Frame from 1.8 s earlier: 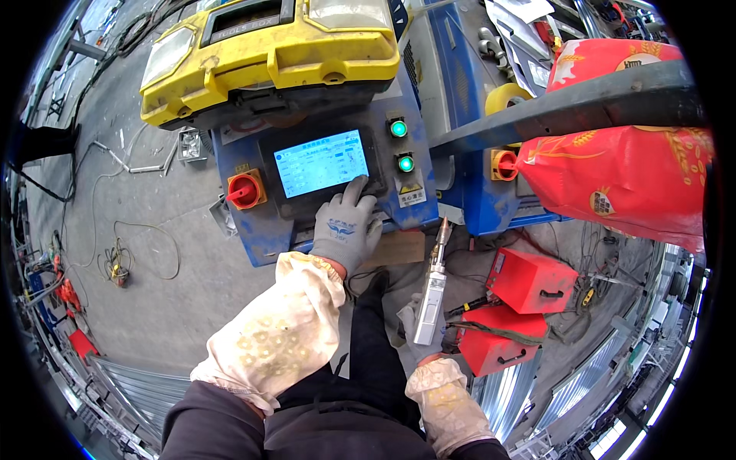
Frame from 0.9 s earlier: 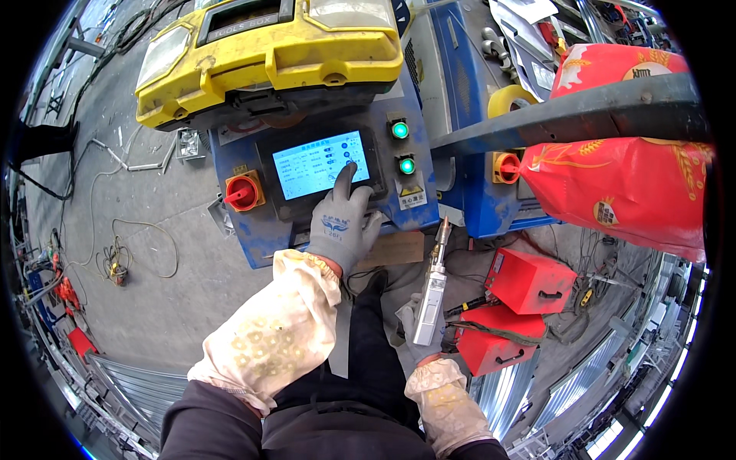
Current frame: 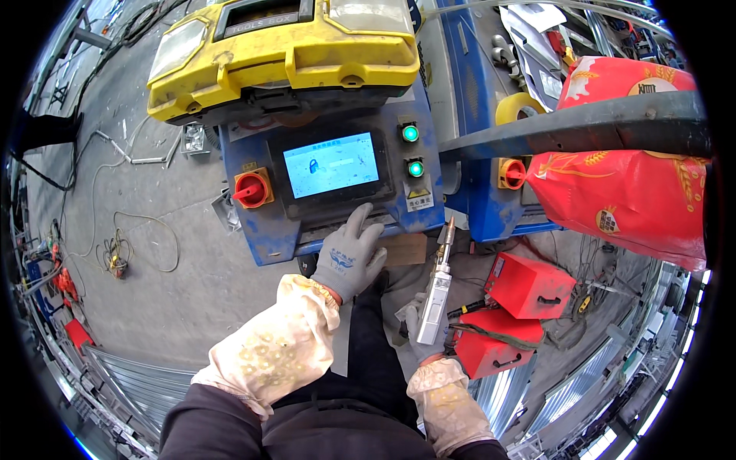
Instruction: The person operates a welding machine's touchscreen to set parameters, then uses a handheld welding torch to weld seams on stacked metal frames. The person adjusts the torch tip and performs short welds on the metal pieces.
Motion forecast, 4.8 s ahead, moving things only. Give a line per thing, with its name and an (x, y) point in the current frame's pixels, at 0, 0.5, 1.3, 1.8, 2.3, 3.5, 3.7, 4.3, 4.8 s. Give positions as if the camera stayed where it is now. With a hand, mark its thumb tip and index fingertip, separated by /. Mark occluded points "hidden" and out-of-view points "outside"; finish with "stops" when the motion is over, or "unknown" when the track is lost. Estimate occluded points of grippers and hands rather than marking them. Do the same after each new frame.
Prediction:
left hand: (379, 253)/(379, 226) (367, 228)/(360, 199) (366, 232)/(355, 205) (355, 225)/(344, 201) (358, 222)/(346, 198) (357, 213)/(345, 193) (359, 213)/(347, 192) (363, 209)/(352, 190) (367, 241)/(360, 218)

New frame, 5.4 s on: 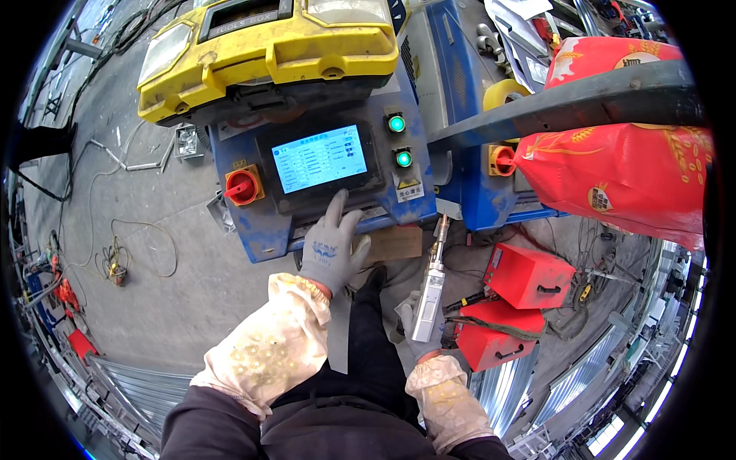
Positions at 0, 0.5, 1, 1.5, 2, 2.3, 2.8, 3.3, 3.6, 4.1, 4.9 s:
silver handheld welding torch: (432, 291) (433, 290) (438, 289) (445, 281) (447, 285) (444, 265) (450, 264) (447, 265) (448, 265) (448, 275) (443, 278)
left hand: (364, 242)/(357, 213) (352, 247)/(350, 220) (355, 241)/(346, 228) (361, 241)/(348, 225) (360, 241)/(355, 221) (334, 202)/(326, 201) (332, 182)/(320, 183) (330, 177)/(319, 177) (328, 180)/(318, 180) (333, 181)/(322, 181) (358, 209)/(352, 200)
right hand: (404, 308)/(413, 295) (404, 308)/(415, 294) (410, 305)/(416, 290) (413, 299)/(424, 283) (424, 300)/(428, 281) (422, 292)/(426, 273) (429, 291)/(433, 276) (427, 290)/(430, 274) (429, 290)/(432, 272) (429, 298)/(433, 280) (425, 303)/(431, 280)

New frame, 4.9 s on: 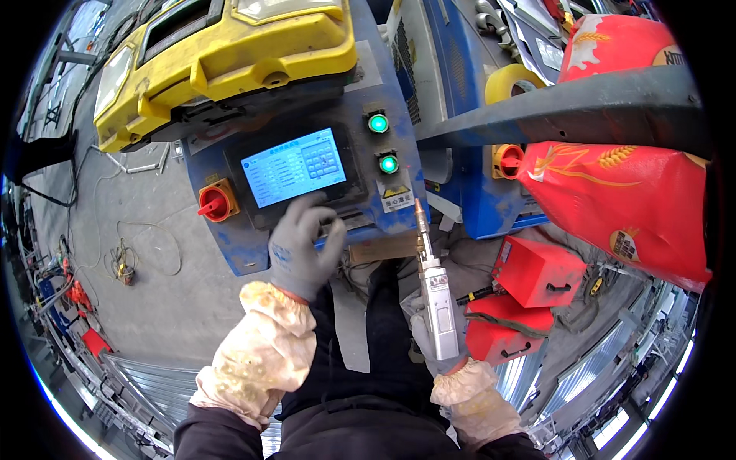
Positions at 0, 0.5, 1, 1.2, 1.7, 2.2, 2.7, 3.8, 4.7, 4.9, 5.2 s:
silver handheld welding torch: (437, 293) (428, 291) (417, 288) (419, 291) (443, 303) (398, 235) (388, 240) (387, 263) (380, 291) stops
left hand: (337, 224)/(330, 214) (409, 350)/(415, 316) (414, 342)/(417, 319) (412, 344)/(411, 318) (387, 356)/(389, 332) (307, 331)/(307, 316) (301, 320)/(301, 306) (293, 297)/(293, 289) (352, 390)/(356, 358) (356, 376)/(357, 332) (275, 300)/(287, 315)
right hand: (417, 319)/(423, 296) (403, 311)/(414, 282) (396, 309)/(409, 281) (394, 313)/(412, 281) (406, 319)/(432, 294) (382, 252)/(396, 235) (375, 256)/(390, 240) (358, 257)/(369, 254) (467, 286)/(453, 292) (345, 340)/(353, 333) (286, 329)/(276, 318)

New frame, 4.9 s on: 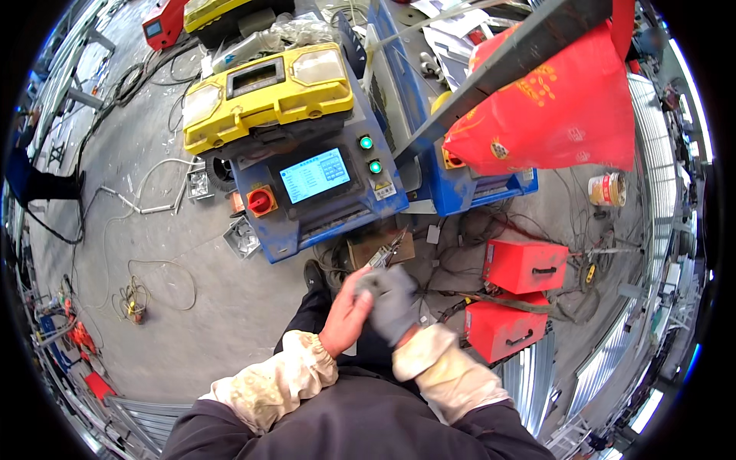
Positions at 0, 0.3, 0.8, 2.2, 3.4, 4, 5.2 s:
silver handheld welding torch: (383, 254) (383, 254) (383, 254) (387, 272) (486, 306) (454, 250) (450, 255)
left hand: (373, 297)/(369, 269) (306, 265)/(314, 283) (241, 275)/(246, 288) unknown
right hand: (361, 282)/(366, 278) (316, 282)/(308, 277) (315, 339)/(316, 291) (377, 275)/(394, 267) (442, 324)/(460, 292) (438, 269)/(445, 233) (433, 268)/(441, 231)

